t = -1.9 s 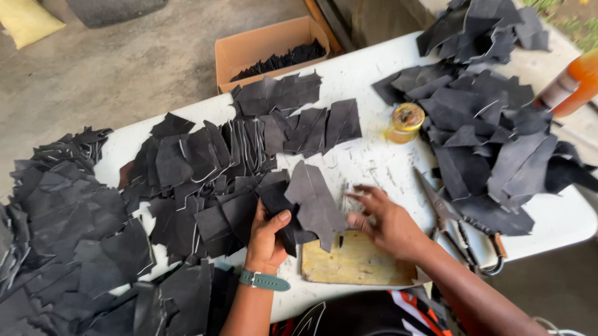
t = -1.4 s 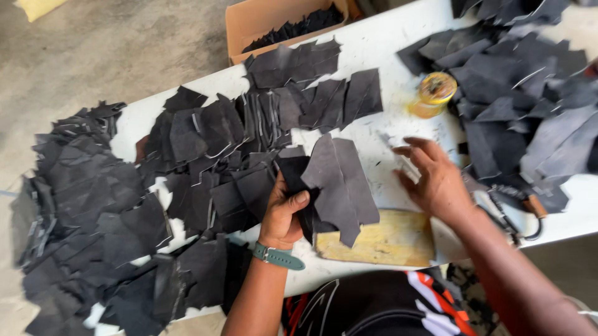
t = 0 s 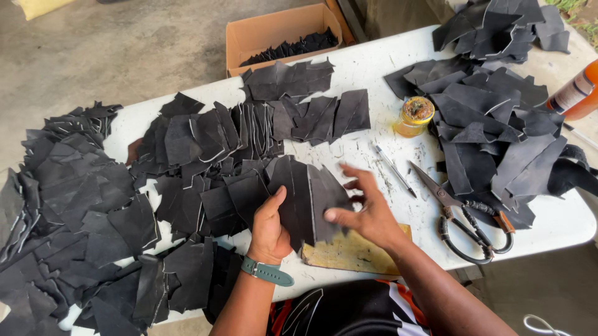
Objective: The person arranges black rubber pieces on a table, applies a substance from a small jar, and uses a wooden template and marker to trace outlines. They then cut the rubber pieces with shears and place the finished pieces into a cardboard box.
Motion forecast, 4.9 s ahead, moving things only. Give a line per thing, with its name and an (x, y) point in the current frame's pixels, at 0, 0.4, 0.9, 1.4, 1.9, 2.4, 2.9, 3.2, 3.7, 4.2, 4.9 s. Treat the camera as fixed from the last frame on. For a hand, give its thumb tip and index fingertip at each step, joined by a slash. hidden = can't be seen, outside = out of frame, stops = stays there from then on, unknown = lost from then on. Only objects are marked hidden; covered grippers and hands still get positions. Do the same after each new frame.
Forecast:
black patchwork rubber strip: (308, 201) (317, 208) (319, 213) (322, 213) (337, 229) (343, 219) (335, 224) (336, 223) (344, 226) (343, 224) (338, 217)
left hand: (282, 190)/(295, 188) (258, 196)/(270, 192) (251, 194)/(269, 197) (229, 190)/(279, 188) (253, 198)/(298, 201) (283, 210)/(292, 203) (290, 227)/(282, 213) (288, 219)/(286, 211) (294, 225)/(286, 208) (293, 224)/(283, 200) (285, 216)/(279, 191)
right hand: (329, 214)/(339, 170) (367, 199)/(359, 179) (377, 196)/(373, 183) (401, 176)/(368, 176) (393, 221)/(389, 190) (400, 198)/(391, 177) (393, 221)/(394, 183) (394, 221)/(392, 184) (394, 221)/(397, 188) (395, 219)/(399, 185) (395, 209)/(400, 175)

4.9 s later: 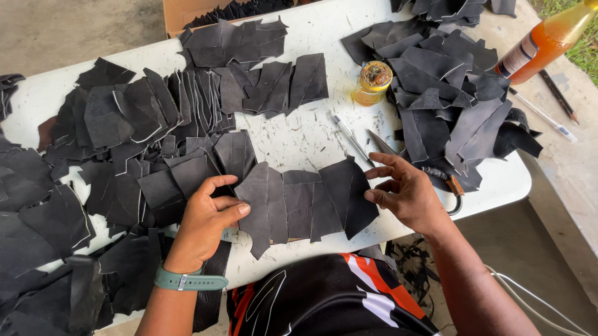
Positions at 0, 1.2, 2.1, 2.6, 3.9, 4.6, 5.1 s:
black patchwork rubber strip: (306, 205) (307, 207) (311, 211) (324, 211) (314, 225) (317, 217) (313, 214)
left hand: (247, 208)/(238, 179) (246, 211)/(239, 184) (255, 217)/(244, 190) (279, 210)/(266, 173) (269, 212)/(264, 199) (278, 181)/(281, 182) (286, 191)/(289, 182)
right hand: (367, 194)/(372, 156) (366, 193)/(370, 157) (362, 203)/(363, 166) (363, 205)/(362, 168) (303, 209)/(289, 152) (304, 196)/(286, 158) (303, 189)/(290, 157)

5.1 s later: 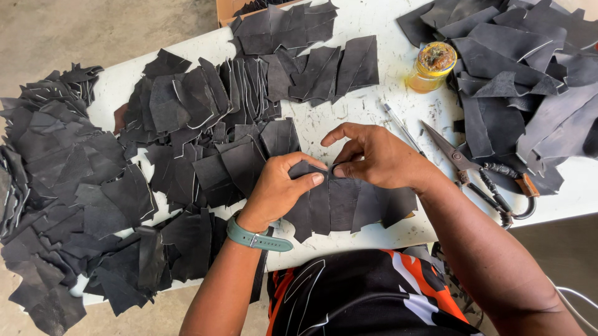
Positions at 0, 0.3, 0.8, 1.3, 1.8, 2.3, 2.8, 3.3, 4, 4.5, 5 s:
black patchwork rubber strip: (348, 203) (348, 203) (348, 202) (356, 205) (331, 136) (358, 131) (376, 131) (360, 134) (360, 132) (361, 179) (366, 175)
left hand: (321, 180)/(325, 171) (321, 178)/(324, 170) (325, 176)/(320, 166) (331, 182)/(324, 151) (308, 162)/(304, 140) (337, 160)/(332, 139) (335, 156)/(331, 140) (324, 177)/(319, 149) (334, 168)/(323, 145) (329, 189)/(307, 152) (333, 206)/(329, 173)
right hand: (339, 178)/(326, 145) (339, 177)/(325, 144) (336, 171)/(330, 147) (342, 185)/(327, 144) (340, 229)/(360, 199) (367, 167)/(370, 146) (364, 166)/(370, 136) (358, 173)/(358, 158) (356, 168)/(362, 153) (364, 218)/(371, 224) (336, 205)/(341, 173)

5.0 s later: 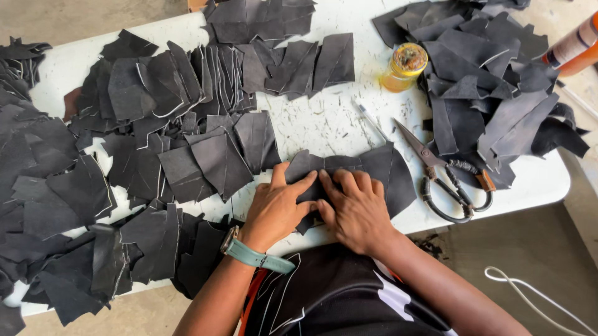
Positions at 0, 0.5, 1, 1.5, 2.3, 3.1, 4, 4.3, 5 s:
black patchwork rubber strip: (350, 177) (350, 174) (349, 169) (351, 179) (352, 171) (351, 177) (290, 176) (280, 178) (277, 185)
yellow rectangular template: (318, 222) (318, 222) (318, 222) (318, 222) (318, 222) (318, 222) (318, 222) (318, 222) (402, 203)
clear marker pen: (372, 122) (372, 122) (372, 122) (372, 122) (372, 122) (372, 122) (372, 122) (363, 119) (442, 161)
left hand: (315, 208)/(312, 174) (316, 207)/(311, 173) (314, 205)/(309, 171) (317, 207)/(312, 173) (318, 205)/(312, 171) (318, 205)/(312, 171) (241, 169)/(237, 158) (230, 173)/(227, 163) (231, 177)/(226, 161)
right hand: (319, 207)/(325, 175) (317, 207)/(327, 177) (311, 209)/(324, 173) (343, 234)/(337, 210) (339, 219)/(338, 185) (334, 227)/(350, 224) (370, 156)/(366, 141) (364, 130)/(365, 112) (426, 178)/(419, 157)

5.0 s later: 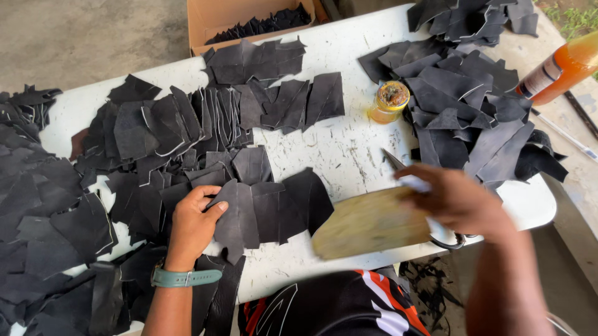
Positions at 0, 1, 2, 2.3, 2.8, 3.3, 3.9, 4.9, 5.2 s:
black patchwork rubber strip: (269, 211) (325, 234) (326, 211) (326, 211) (326, 211) (326, 211) (326, 211) (323, 206) (314, 210)
yellow rectangular template: (370, 222) (316, 201) (329, 206) (333, 193) (313, 209) (307, 209) (303, 209) (298, 204) (284, 204)
clear marker pen: (414, 184) (384, 146) (424, 174) (390, 208) (367, 232) (369, 230) (367, 231) (356, 226) (354, 226)
left hand: (226, 204)/(221, 190) (280, 233)/(269, 185) (281, 211)/(279, 201) (285, 207)/(281, 196) (258, 196)/(258, 184) (281, 218)/(278, 200) (280, 215)/(278, 198) (269, 199)/(281, 193) (287, 208)/(291, 197)
right hand: (409, 200)/(401, 181) (380, 155)/(376, 146) (411, 195)/(398, 182) (397, 229)/(371, 206) (390, 232)/(366, 220) (393, 235)/(368, 224) (385, 237)/(367, 218) (371, 237)/(370, 211) (370, 236)/(372, 215)

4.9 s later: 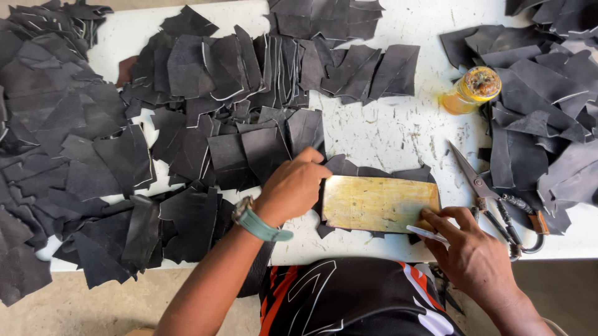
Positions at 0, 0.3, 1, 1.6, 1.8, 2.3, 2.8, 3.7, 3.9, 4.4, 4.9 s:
yellow rectangular template: (380, 204) (386, 205) (379, 205) (378, 203) (380, 203) (375, 203) (369, 197) stops
clear marker pen: (428, 234) (426, 232) (424, 234) (426, 235) (437, 244) (438, 245) (436, 243) (435, 241) (444, 232) (392, 225) (374, 209)
left hand: (315, 177)/(329, 172) (337, 193)/(343, 181) (322, 175)/(321, 167) (319, 178)/(319, 165) (320, 190)/(317, 176) (317, 186)/(316, 173) (315, 183)/(313, 169) (317, 179)/(315, 166) (316, 181)/(315, 169) (314, 179)/(314, 168) (316, 164)/(315, 162)
right hand: (419, 239)/(423, 210) (419, 237)/(425, 214) (421, 241)/(424, 213) (423, 243)/(429, 210) (422, 244)/(436, 212) (424, 244)/(433, 218) (427, 249)/(436, 221) (436, 247)/(434, 219) (430, 230)/(443, 213) (394, 231)/(379, 203) (368, 224)/(366, 190)

